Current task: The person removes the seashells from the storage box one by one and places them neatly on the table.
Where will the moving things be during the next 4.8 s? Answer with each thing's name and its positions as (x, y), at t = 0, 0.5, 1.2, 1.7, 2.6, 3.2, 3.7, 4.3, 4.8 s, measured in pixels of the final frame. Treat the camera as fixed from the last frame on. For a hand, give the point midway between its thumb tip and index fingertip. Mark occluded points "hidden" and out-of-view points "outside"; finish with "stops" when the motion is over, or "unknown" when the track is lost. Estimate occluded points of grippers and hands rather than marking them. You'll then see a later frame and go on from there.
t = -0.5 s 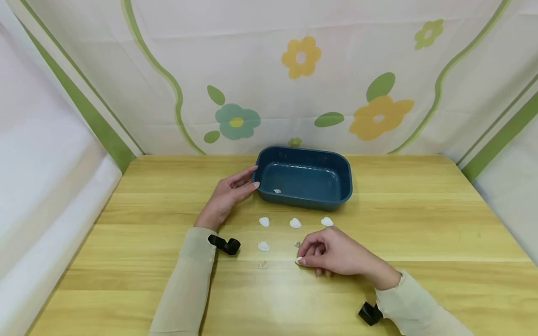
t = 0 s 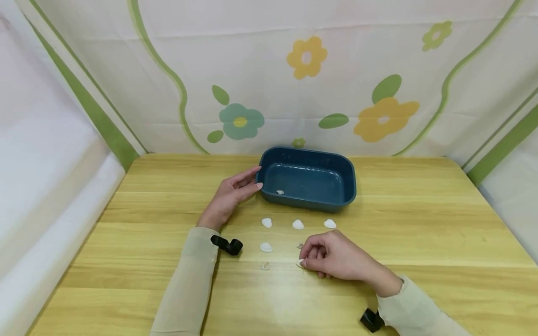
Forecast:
small whitish seashell: (280, 191) (280, 191) (280, 191) (280, 191) (280, 191) hidden hidden (271, 187) (275, 178)
right hand: (301, 268) (301, 267) (309, 256) (330, 223) (281, 192) (276, 193) (277, 192) (271, 188) (274, 181)

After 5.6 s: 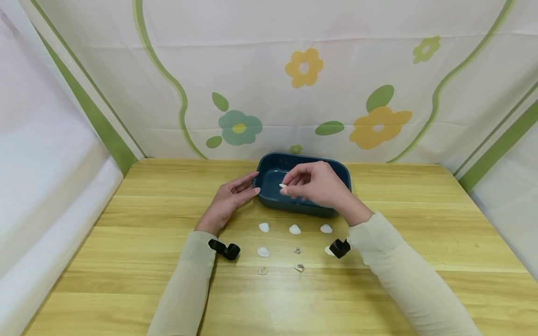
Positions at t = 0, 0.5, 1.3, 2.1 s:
small whitish seashell: (283, 186) (302, 217) (327, 266) (336, 267)
right hand: (283, 190) (303, 223) (326, 271) (334, 273)

